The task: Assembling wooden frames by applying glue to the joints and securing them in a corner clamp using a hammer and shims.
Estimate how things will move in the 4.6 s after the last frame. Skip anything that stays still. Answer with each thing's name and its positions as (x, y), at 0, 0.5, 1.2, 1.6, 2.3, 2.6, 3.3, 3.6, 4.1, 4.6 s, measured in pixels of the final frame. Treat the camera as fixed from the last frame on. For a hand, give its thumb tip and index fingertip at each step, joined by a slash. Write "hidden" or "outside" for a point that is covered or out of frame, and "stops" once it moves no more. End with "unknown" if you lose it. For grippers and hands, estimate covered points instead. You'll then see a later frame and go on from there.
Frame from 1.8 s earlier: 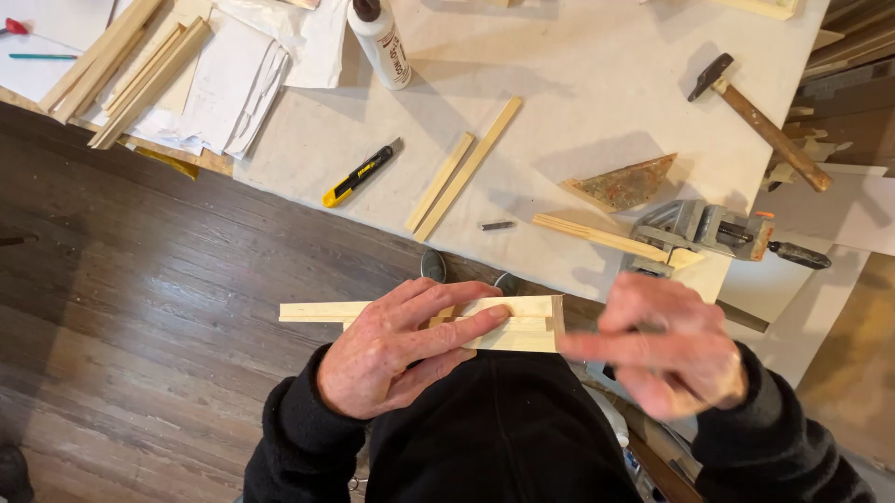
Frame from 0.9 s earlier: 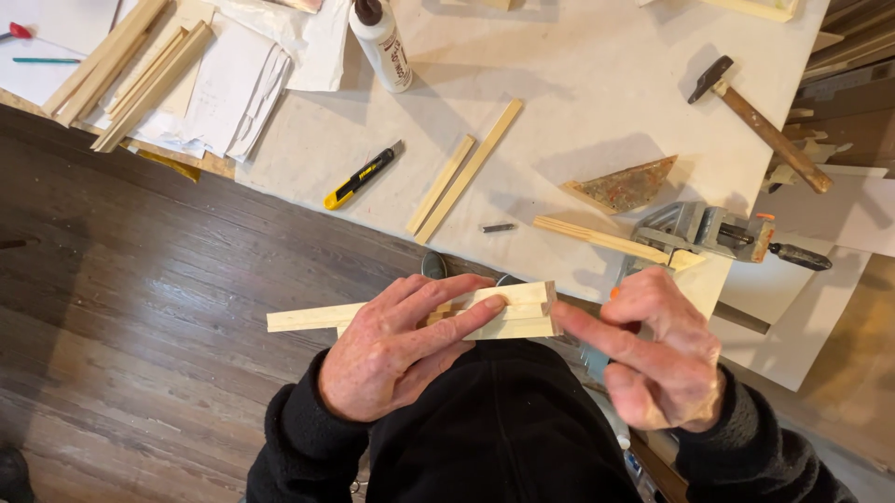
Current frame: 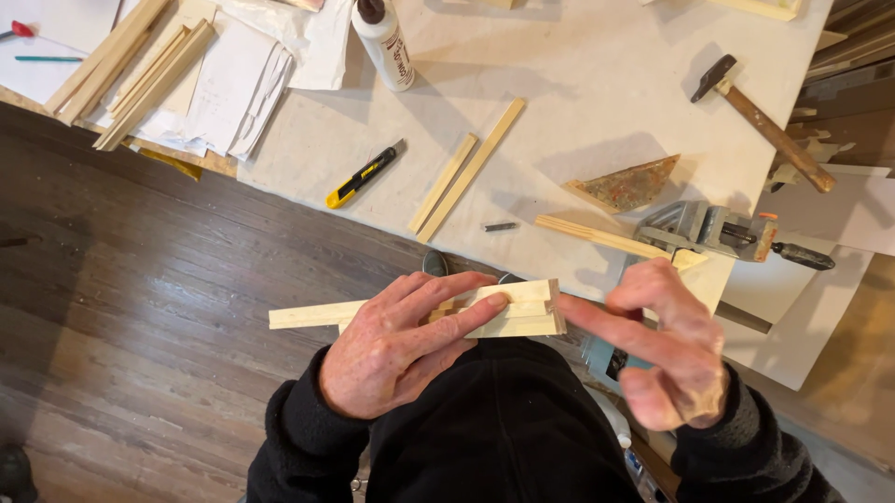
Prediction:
long mitred wooden frame strip: (413, 305) (412, 305) (413, 307) (414, 308) (418, 306) (422, 309) (422, 306) (426, 303) (448, 291) (418, 277)
short mitred wooden frame strip: (452, 328) (449, 331) (450, 331) (452, 333) (453, 332) (457, 336) (456, 335) (455, 333) (458, 321) (425, 303)
left hand: (467, 346)/(500, 293) (468, 350)/(501, 294) (466, 348)/(499, 296) (467, 351)/(501, 297) (468, 348)/(502, 295) (470, 357)/(504, 302) (467, 352)/(501, 299) (468, 351)/(500, 297) (471, 339)/(516, 291) (441, 316)/(483, 270)
right hand: (619, 354)/(584, 298) (623, 371)/(574, 323) (654, 396)/(582, 340) (645, 379)/(581, 305) (672, 385)/(595, 331) (641, 363)/(576, 306) (657, 361)/(585, 303) (668, 388)/(591, 315) (649, 418)/(607, 333) (513, 328)/(494, 310)

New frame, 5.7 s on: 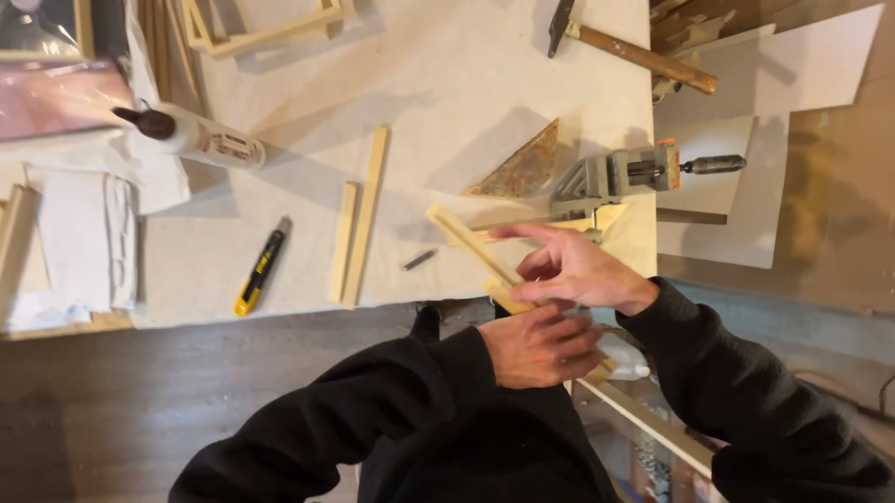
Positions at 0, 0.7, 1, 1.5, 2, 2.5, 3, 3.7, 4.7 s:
long mitred wooden frame strip: (515, 282) (673, 119) (661, 112) (645, 116) (645, 116) (653, 113) (660, 113) (660, 113) (678, 103)
short mitred wooden frame strip: (548, 333) (548, 242) (544, 243) (540, 251) stops
wooden-handled hammer: (629, 52) (629, 52) (629, 52) (666, 56) (689, 18) hidden hidden hidden hidden
paint-stained triangular plate: (522, 168) (522, 168) (522, 168) (522, 168) (545, 188) (572, 182) (608, 199) (609, 193) (617, 189)
left hand: (566, 367)/(593, 352) (595, 225)/(602, 209) (604, 229)/(597, 213) (576, 203)/(576, 183) (543, 198)/(549, 180) (576, 166)/(579, 145) (628, 179)/(636, 153) (624, 179)/(622, 160) (574, 240)/(578, 188)
right hand: (516, 297)/(491, 237) (650, 116)/(671, 70) (645, 110)/(664, 69) (678, 74)/(691, 33) (666, 58)/(682, 34) (649, 127)/(660, 108) (658, 117)/(669, 101) (661, 115)/(668, 96) (655, 192)/(638, 144)

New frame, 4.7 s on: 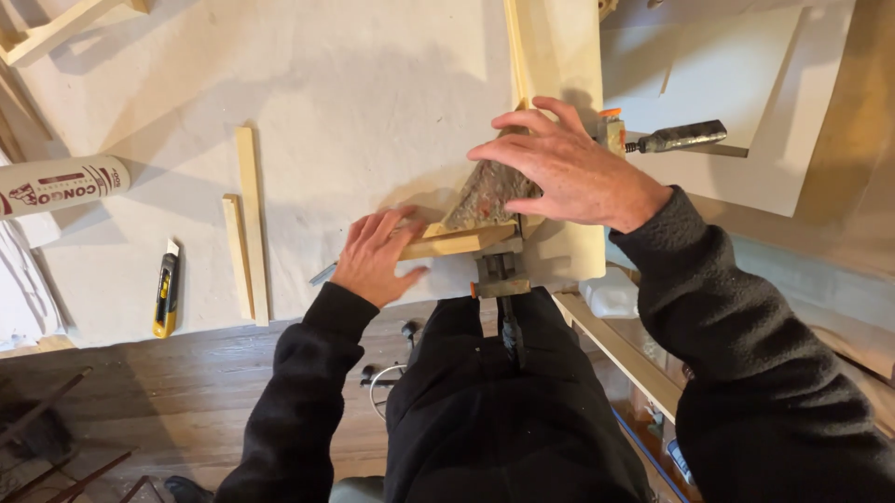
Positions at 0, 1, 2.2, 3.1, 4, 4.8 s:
long mitred wooden frame strip: (522, 92) (503, 97) (488, 98) stops
paint-stained triangular plate: (492, 187) (483, 181) (472, 176) (470, 174) (473, 177) (484, 174)
black clamp screw handle: (512, 340) (512, 340) (489, 348) (487, 363) (486, 352) (489, 354)
left hand: (430, 271)/(421, 213) (391, 266)/(409, 250) (441, 263)/(458, 242) (439, 268)/(453, 254) (443, 262)/(451, 250) (452, 262)/(463, 248)
right hand: (506, 215)/(475, 157) (515, 101)/(525, 82) (479, 358)/(504, 321) (468, 369)/(496, 345) (477, 355)/(494, 329) (502, 337)/(468, 345)

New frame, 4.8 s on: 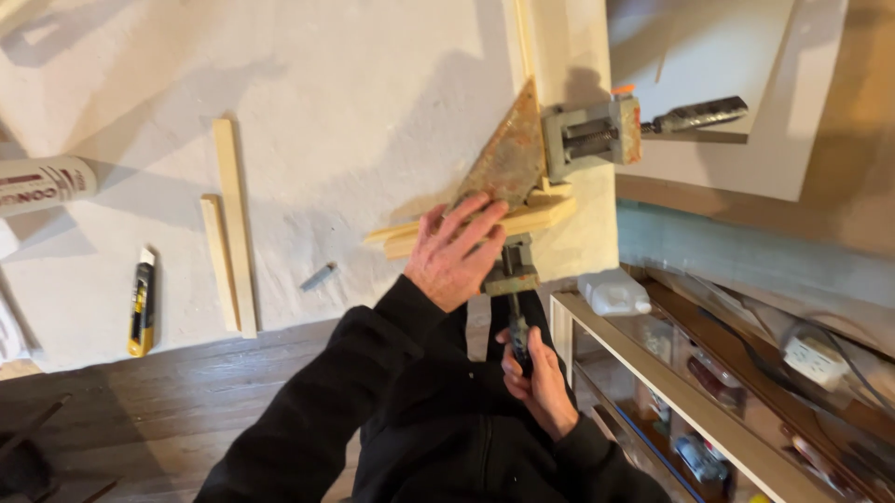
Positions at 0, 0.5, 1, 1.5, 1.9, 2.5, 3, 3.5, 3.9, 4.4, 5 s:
long mitred wooden frame strip: (527, 63) (527, 63) (554, 63) (565, 52) (577, 41) outside stops
short mitred wooden frame strip: (464, 224) (470, 229) (477, 222) (480, 214) (481, 211) (472, 215) stops
left hand: (486, 249)/(497, 234) (541, 255)/(552, 200) (543, 242)/(560, 201) (544, 235)/(561, 197) (545, 237)/(559, 201) (542, 242)/(552, 205) (543, 234)/(555, 197) (541, 235)/(552, 201) (539, 234)/(550, 200) stops
right hand: (534, 327)/(498, 338) (554, 73)/(565, 48) (549, 61)/(564, 43) (680, 75)/(678, 59) (548, 54)/(569, 40) (704, 137)/(714, 98) (714, 140)/(709, 109) (694, 120)/(693, 123) (702, 136)/(689, 106) (675, 142)/(682, 113) (671, 133)/(689, 127)

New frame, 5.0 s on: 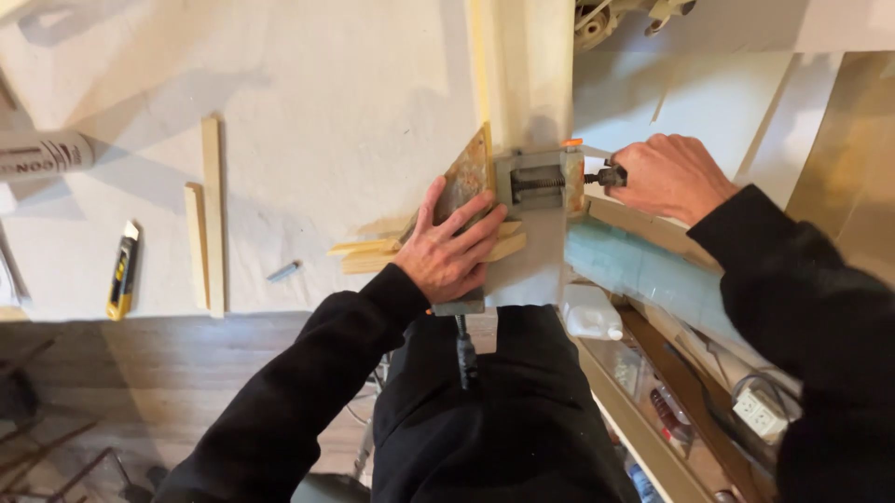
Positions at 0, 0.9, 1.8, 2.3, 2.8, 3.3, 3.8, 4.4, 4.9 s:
short mitred wooden frame strip: (420, 243) (458, 232) (436, 238) (429, 238) stops
paint-stained triangular plate: (466, 180) (492, 149) (486, 179) stops
black clamp screw handle: (640, 173) (659, 162) stops
left hand: (480, 268)/(489, 241) (494, 256)/(505, 215) (379, 233)/(394, 223) (383, 230)/(401, 220) (385, 230)/(407, 214) (381, 231)/(402, 218) (379, 229)/(401, 221) (378, 229)/(395, 217) (378, 230)/(395, 216)
right hand: (624, 192)/(642, 188) (460, 344)/(499, 328) (448, 264)/(515, 231) (451, 263)/(496, 235) (453, 262)/(498, 235) (455, 262)/(501, 237) (458, 266)/(502, 239) (513, 229)/(537, 235) (515, 227)/(527, 227)

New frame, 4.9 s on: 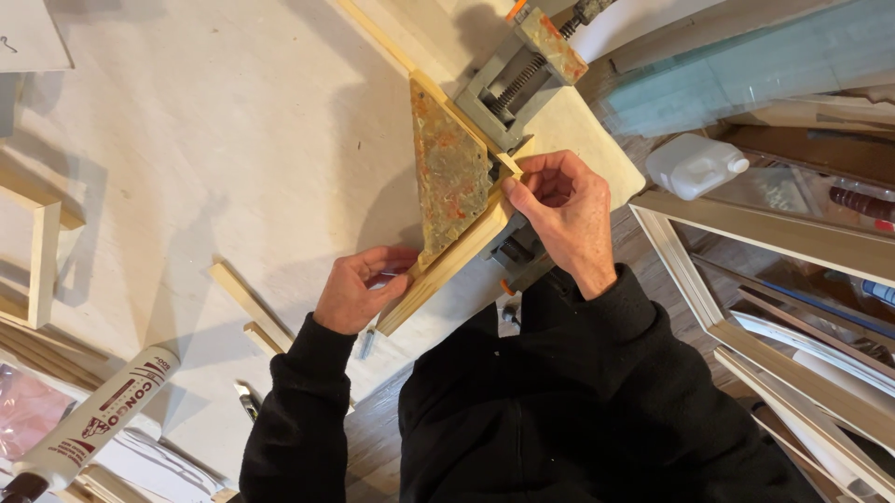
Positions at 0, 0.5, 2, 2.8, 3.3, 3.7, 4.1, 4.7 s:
black clamp screw handle: hidden hidden hidden (571, 289) (571, 289) (571, 289) (586, 298) hidden
right hand: (507, 183)/(520, 173) (510, 183)/(521, 174) (504, 185)/(514, 177) (505, 184)/(527, 170) (505, 168)/(523, 151) (603, 227)/(607, 230) (572, 318)/(589, 288) (495, 265)/(460, 235)

